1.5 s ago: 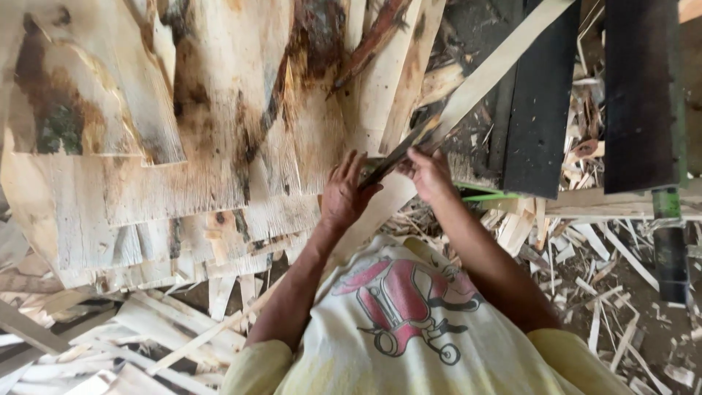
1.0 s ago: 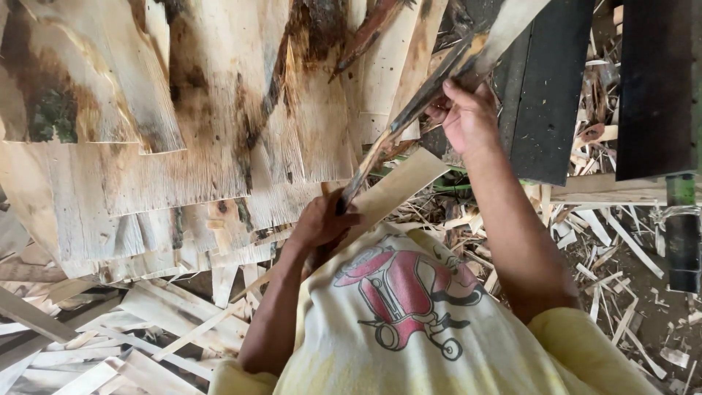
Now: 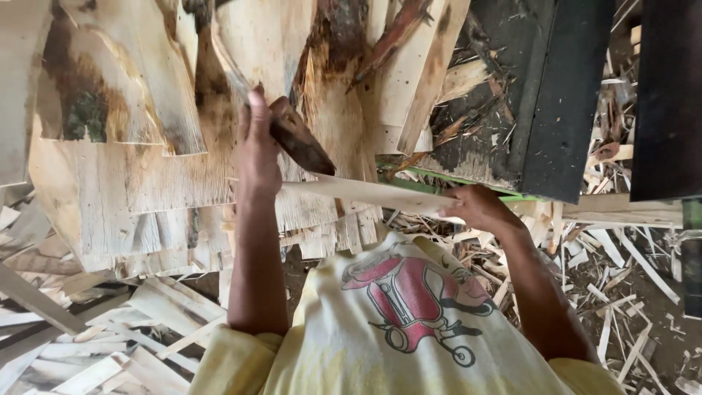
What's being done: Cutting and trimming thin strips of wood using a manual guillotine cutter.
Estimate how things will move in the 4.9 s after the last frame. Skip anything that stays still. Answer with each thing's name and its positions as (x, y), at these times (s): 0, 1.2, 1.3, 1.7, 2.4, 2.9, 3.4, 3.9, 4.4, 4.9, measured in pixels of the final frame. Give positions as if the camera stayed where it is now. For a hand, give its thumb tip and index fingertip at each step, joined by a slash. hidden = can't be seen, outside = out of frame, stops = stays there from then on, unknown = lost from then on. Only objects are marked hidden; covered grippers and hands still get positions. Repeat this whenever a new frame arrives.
narrow veneer strip with dark bark end: (233, 68) (579, 25) stops
wide pale veneer strip: (367, 194) (436, 186) (439, 187) (510, 215) (603, 310) (568, 216) (556, 142) (554, 115) (551, 111) (554, 117)
green guillotine blade arm with black handle: (669, 110) (669, 110) (669, 110) (669, 110) (669, 110) (669, 110) (659, 146) (671, 146) (595, 144) (668, 140)
left hand: (268, 100)/(266, 88) (367, 213)/(370, 198) (370, 210)/(373, 195) (442, 210)/(449, 197) (537, 286)/(539, 275) (481, 223)/(475, 207) (466, 143)/(461, 131) (474, 105)/(472, 93) (478, 102)/(470, 91) (473, 128)/(467, 120)
right hand: (442, 212)/(441, 200) (473, 183)/(467, 174) (466, 185)/(465, 177) (524, 212)/(529, 206) (580, 310)/(581, 307) (538, 242)/(537, 227) outside/(674, 251) (690, 277)/(681, 277) (576, 263)/(581, 252) (673, 277)/(674, 274)

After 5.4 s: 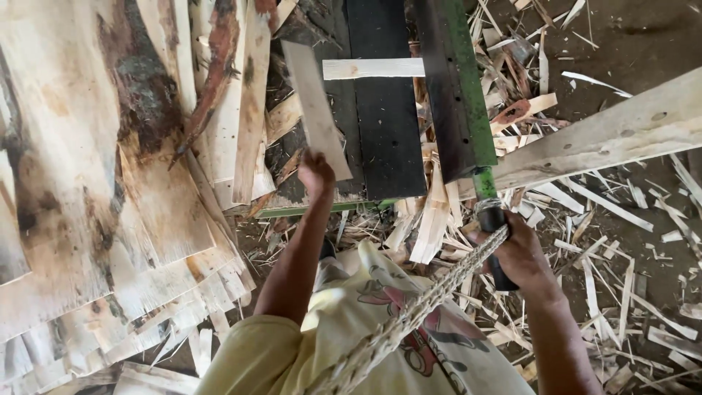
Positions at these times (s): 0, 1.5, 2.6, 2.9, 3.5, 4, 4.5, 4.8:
wide pale veneer strip: (315, 108) (400, 97) (386, 105) (368, 113) (330, 160) outside hidden hidden
green guillotine blade arm with black handle: (458, 93) (442, 112) (439, 110) (436, 109) (413, 91) (471, 58) stops
left hand: (318, 155)/(316, 148) (398, 141)/(389, 119) (395, 150)/(383, 129) (389, 163)/(369, 148) (346, 202)/(331, 190) outside (195, 261)/(165, 242) (206, 267)/(175, 247)
right hand: (472, 229)/(476, 215) (457, 230)/(472, 206) (455, 220)/(458, 214) (458, 223)/(466, 206) (481, 208)/(454, 200) (363, 248)/(356, 240) (269, 234)/(279, 211) (240, 209)/(265, 167)

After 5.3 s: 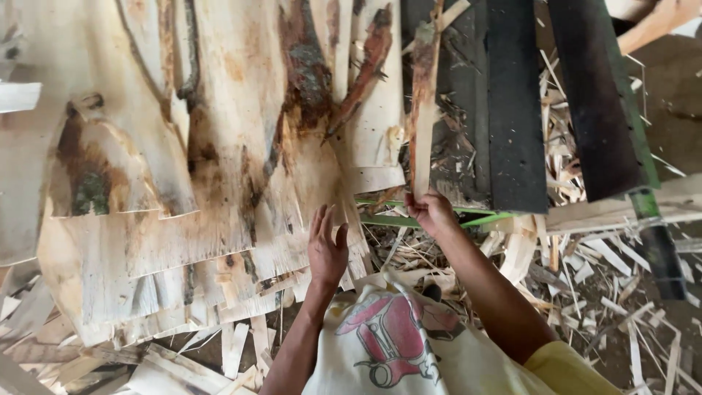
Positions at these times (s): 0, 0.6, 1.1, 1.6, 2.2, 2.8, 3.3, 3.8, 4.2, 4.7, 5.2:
green guillotine blade arm with black handle: (601, 104) (601, 104) (601, 104) (601, 104) (663, 112) (659, 121) (619, 131) outside outside outside (596, 180)
narrow veneer strip with brown spots: (423, 104) (442, 146) (434, 136) (532, 158) (574, 109) (563, 114) (549, 127) (522, 134) (508, 122) (464, 113) (455, 157)
left hand: (344, 224)/(333, 206) (415, 217)/(407, 193) (433, 215)/(428, 213) (496, 222)/(490, 201) (535, 189)/(528, 162) (532, 166)/(536, 147) (522, 172)/(520, 157) (434, 177)/(444, 170) (416, 121)/(427, 121) (402, 153)/(405, 146) (454, 218)/(452, 207)
right hand: (419, 198)/(414, 190) (444, 244)/(438, 225) (424, 259)/(442, 224) (491, 255)/(511, 227) (663, 254)/(663, 231) (627, 249)/(645, 223) (571, 259)/(585, 242) (624, 257)/(636, 233) (658, 255)/(667, 228) (608, 243)/(585, 244) (572, 243)/(543, 235)

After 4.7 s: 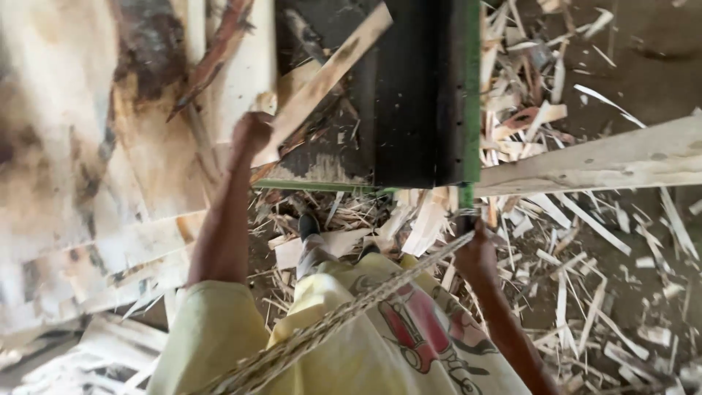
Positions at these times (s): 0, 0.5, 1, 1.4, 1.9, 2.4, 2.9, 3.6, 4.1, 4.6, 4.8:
green guillotine blade arm with black handle: (461, 99) (410, 93) stops
narrow veneer strip with brown spots: (324, 82) (305, 134) (265, 165) hidden hidden hidden hidden hidden hidden hidden hidden
stack of bark-edged veneer sheets: (88, 126) (88, 126) (88, 126) (88, 126) (88, 126) (88, 126) (88, 126) (88, 126) (88, 126) (89, 139) (72, 152)
left hand: (269, 130)/(275, 121) (324, 200)/(324, 188) (288, 255)/(290, 243) (193, 260)/(198, 248) (140, 275)/(135, 263) (121, 253)/(131, 241) (92, 252)/(102, 252) (113, 263)/(121, 252) (220, 278)/(186, 231) (221, 302)/(187, 249) (179, 315)/(141, 281)
right hand: (473, 224)/(455, 224) (410, 233)/(396, 221) (332, 242)/(328, 238) outside (178, 248)/(159, 228) (187, 237)/(176, 220) (201, 231)/(203, 212) (209, 204)/(234, 183) (231, 192)/(231, 183) (207, 201)/(215, 208) (150, 215)/(161, 219)

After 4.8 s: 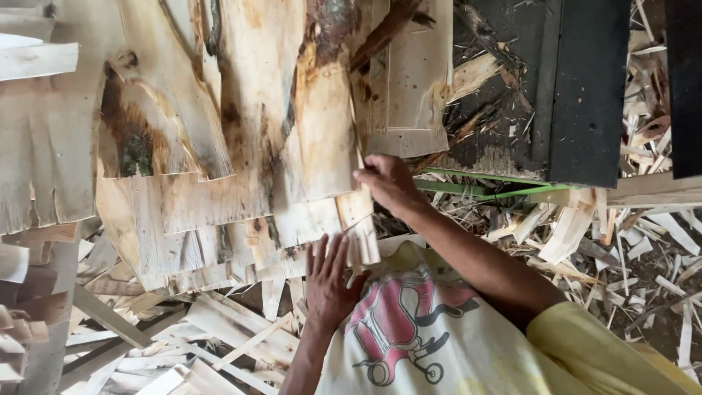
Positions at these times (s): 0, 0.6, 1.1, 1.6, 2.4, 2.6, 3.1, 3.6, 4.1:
stack of bark-edged veneer sheets: (280, 110) (287, 76) (280, 52) (263, 45) (229, 40) (237, 47) (220, 65) (210, 84) (224, 79)
tan veneer sheet with dark knot: (375, 93) (375, 93) (375, 93) (375, 93) (361, 33) (356, 28) (356, 48) (362, 50) (353, 33)
long slender pale veneer strip: outside outside outside outside outside outside (378, 12) (383, 11) outside
left hand: (372, 274)/(346, 235) (343, 257)/(346, 232) (314, 263)/(320, 236) (297, 256)/(290, 241) (295, 253)/(281, 248) (291, 252)/(279, 247) (291, 253)/(281, 245) (264, 258)/(246, 254) (264, 252)/(246, 250)
right hand: (359, 174)/(364, 180) (394, 133)/(401, 128) (373, 131)/(391, 111) (373, 110)/(381, 115) (376, 109)/(376, 101) (371, 100)/(369, 92) (374, 120)/(397, 97) (360, 147)/(376, 144) (345, 128)/(349, 133)

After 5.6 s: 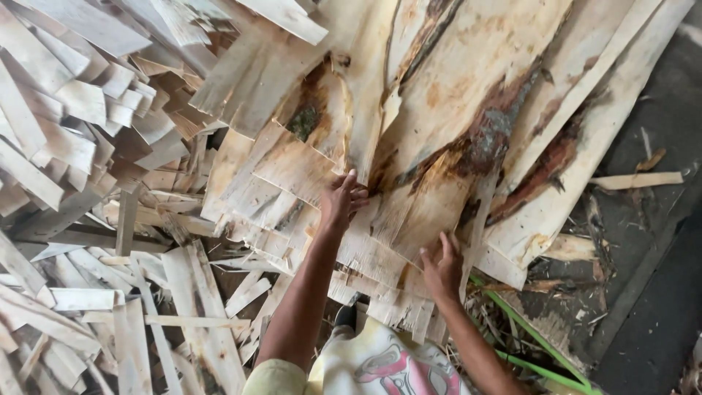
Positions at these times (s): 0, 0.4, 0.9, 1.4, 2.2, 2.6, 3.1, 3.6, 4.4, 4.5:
large forked veneer sheet: (356, 27) (354, 59) (348, 107) (425, 121) (693, 341) outside outside outside outside outside
left hand: (353, 171)/(357, 179) (414, 234)/(417, 232) (302, 235)/(270, 213) (310, 262)/(307, 250) (463, 326)/(466, 312) (496, 307)/(486, 307) (518, 328)/(518, 315) (556, 357)/(559, 329) (530, 302)/(535, 305) (536, 305)/(540, 306)
right hand: (423, 248)/(442, 232) (464, 223)/(439, 219) (413, 251)/(417, 238) (468, 321)/(469, 303) outside outside outside outside outside outside

